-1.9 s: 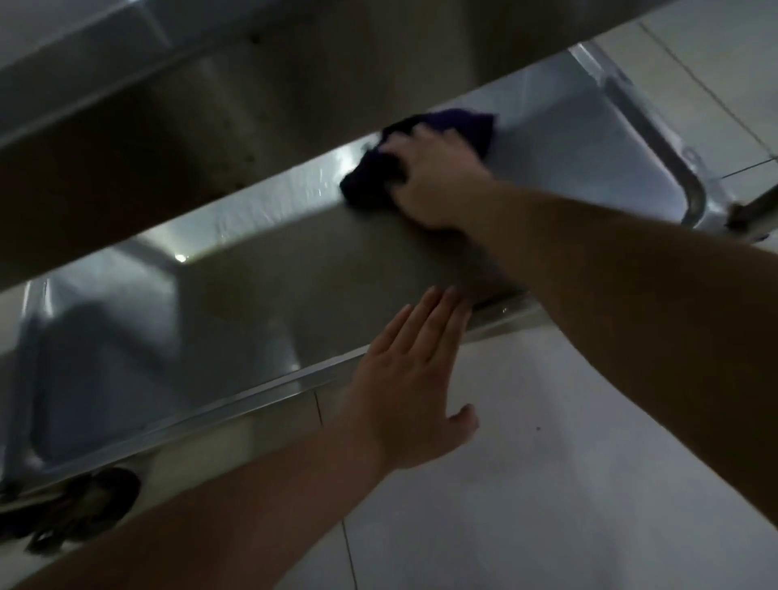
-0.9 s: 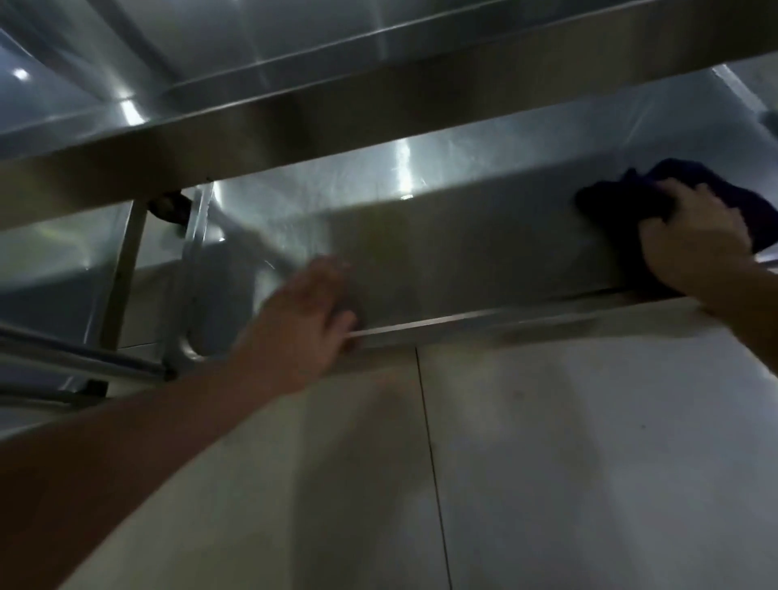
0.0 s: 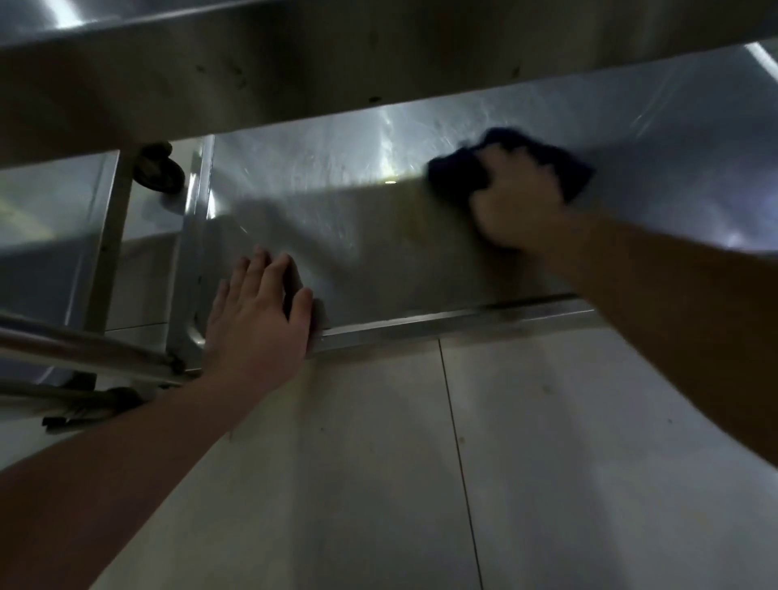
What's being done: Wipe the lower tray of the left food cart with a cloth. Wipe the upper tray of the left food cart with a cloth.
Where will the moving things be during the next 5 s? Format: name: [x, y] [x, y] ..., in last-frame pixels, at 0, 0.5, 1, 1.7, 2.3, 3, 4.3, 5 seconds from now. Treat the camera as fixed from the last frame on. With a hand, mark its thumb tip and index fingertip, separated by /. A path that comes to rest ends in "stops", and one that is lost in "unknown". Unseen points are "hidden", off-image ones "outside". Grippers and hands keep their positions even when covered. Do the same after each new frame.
dark purple cloth: [504, 170] [548, 156] [408, 268] [356, 269] [510, 298] [575, 366] hidden hidden
left hand: [303, 288]/[280, 252] [296, 290]/[279, 252] [295, 284]/[264, 249] [293, 281]/[269, 245] [379, 288]/[357, 235] [446, 420]/[418, 356] unknown
right hand: [481, 196]/[481, 156] [527, 169]/[529, 135] [431, 315]/[380, 283] [339, 326]/[317, 281] [508, 346]/[475, 295] [603, 371]/[590, 365] unknown

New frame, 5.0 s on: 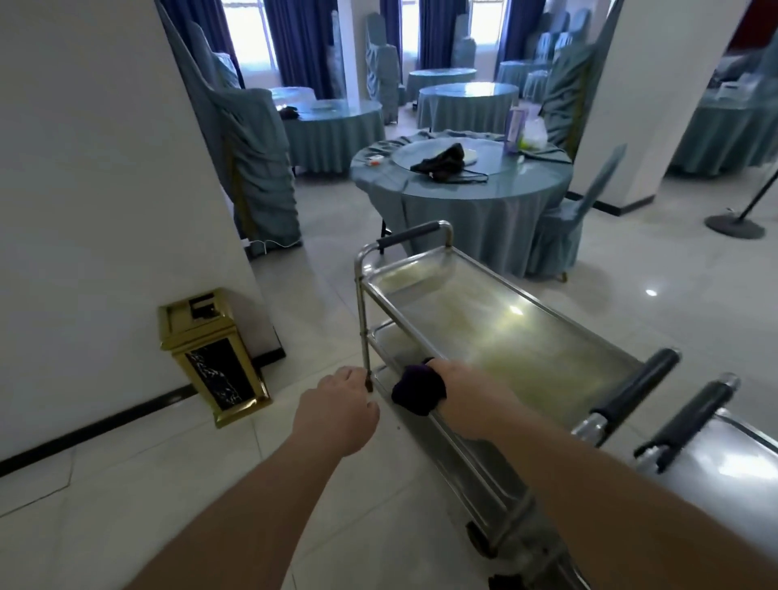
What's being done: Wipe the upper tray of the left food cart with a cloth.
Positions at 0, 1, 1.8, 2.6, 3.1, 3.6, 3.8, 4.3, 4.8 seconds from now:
dark purple cloth: [418, 388] [389, 269] [407, 255] [391, 283] [457, 253] [400, 283] [394, 297] [472, 265] [428, 290]
left hand: [372, 396]/[365, 370] [347, 264]/[344, 257] [389, 236]/[397, 234] [420, 234]/[428, 227] stops
right hand: [439, 395]/[427, 375] [396, 269]/[393, 267] [407, 259]/[411, 254] [372, 279]/[387, 277] [440, 250]/[454, 249] [382, 282]/[399, 279] [376, 294]/[394, 293] [458, 262]/[472, 263] [410, 287]/[427, 287]

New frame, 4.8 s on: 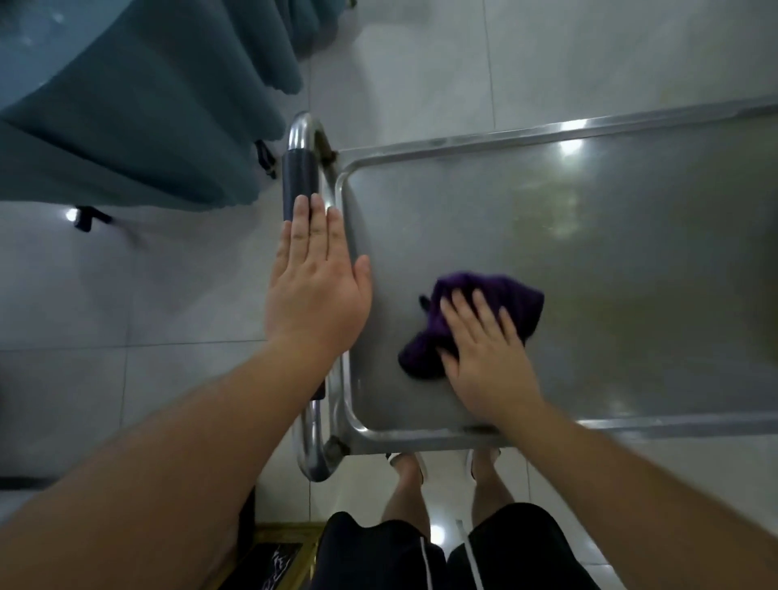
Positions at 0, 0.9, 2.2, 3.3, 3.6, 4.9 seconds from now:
dark purple cloth: [472, 316] [513, 163] [594, 232] [641, 208] [665, 389] [383, 363]
right hand: [442, 353]/[450, 306] [480, 182]/[493, 150] [564, 256]/[567, 220] [608, 226]/[613, 192] [629, 413]/[641, 367] [347, 398]/[355, 347]

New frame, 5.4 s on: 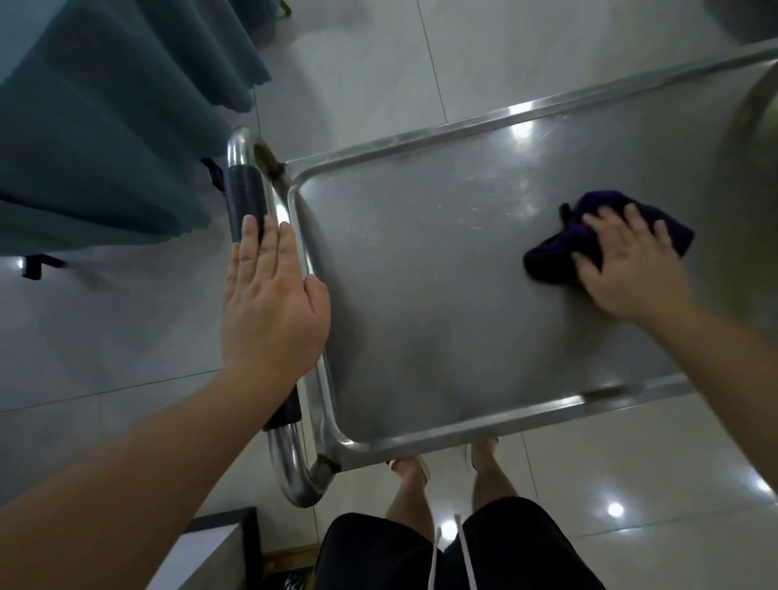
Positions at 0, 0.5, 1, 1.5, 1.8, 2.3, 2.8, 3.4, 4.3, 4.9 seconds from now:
dark purple cloth: [608, 234] [355, 298] [613, 183] [340, 245] [545, 144] [333, 190] [464, 128] [502, 279] [626, 345] outside
left hand: [305, 269]/[273, 216] [303, 270]/[275, 218] [304, 272]/[278, 219] [304, 269]/[276, 217] [306, 266]/[279, 219] [303, 270]/[276, 223] [306, 266]/[279, 221] [322, 268]/[308, 224] [523, 295]/[504, 268] [572, 254]/[537, 227]
right hand: [575, 259]/[588, 226] [302, 345]/[307, 290] [572, 186]/[597, 161] [304, 304]/[292, 262] [510, 162]/[523, 130] [297, 218]/[302, 177] [435, 145]/[443, 110] [472, 309]/[479, 265] [601, 373]/[597, 325] outside

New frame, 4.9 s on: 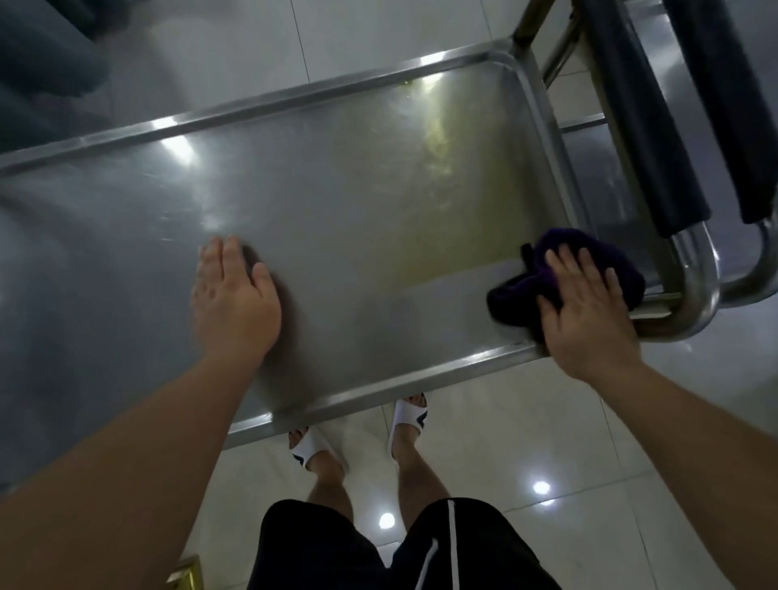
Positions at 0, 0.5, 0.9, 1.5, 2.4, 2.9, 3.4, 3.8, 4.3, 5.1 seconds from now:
dark purple cloth: [565, 282] [378, 322] [455, 243] [307, 227] [277, 160] [434, 100] [247, 114] [485, 58] [556, 277] [442, 75]
right hand: [543, 297]/[553, 254] [350, 356]/[353, 302] [434, 271]/[431, 227] [297, 276]/[275, 231] [264, 195]/[249, 157] [402, 92]/[440, 71] [231, 145]/[212, 108] [460, 67]/[476, 33] [531, 288]/[553, 250] [412, 88]/[430, 51]

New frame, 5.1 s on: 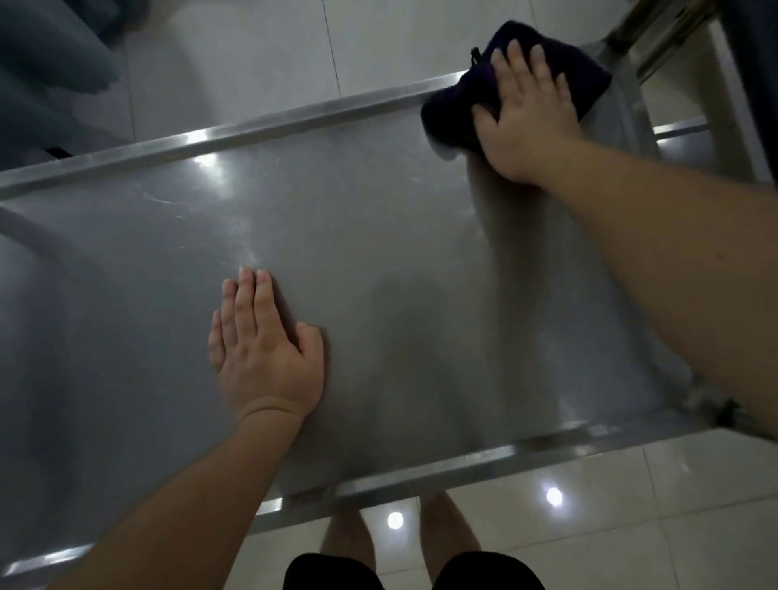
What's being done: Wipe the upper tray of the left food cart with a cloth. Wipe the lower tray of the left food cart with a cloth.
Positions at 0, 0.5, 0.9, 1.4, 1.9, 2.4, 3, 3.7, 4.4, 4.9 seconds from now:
dark purple cloth: [515, 89] [542, 395] [396, 116] [425, 366] [377, 357] [293, 183] [267, 317] [254, 404] outside outside
left hand: [296, 323]/[253, 274] [296, 326]/[252, 276] [298, 324]/[253, 274] [281, 322]/[251, 268] [158, 367]/[139, 316] [157, 363]/[140, 312] [162, 367]/[144, 315] [144, 370]/[135, 322] [144, 583]/[148, 512] outside
right hand: [479, 105]/[501, 57] [511, 435]/[508, 371] [362, 139]/[376, 88] [394, 407]/[404, 345] [345, 392]/[350, 329] [256, 209]/[276, 157] [245, 354]/[243, 298] [215, 449]/[236, 382] outside outside

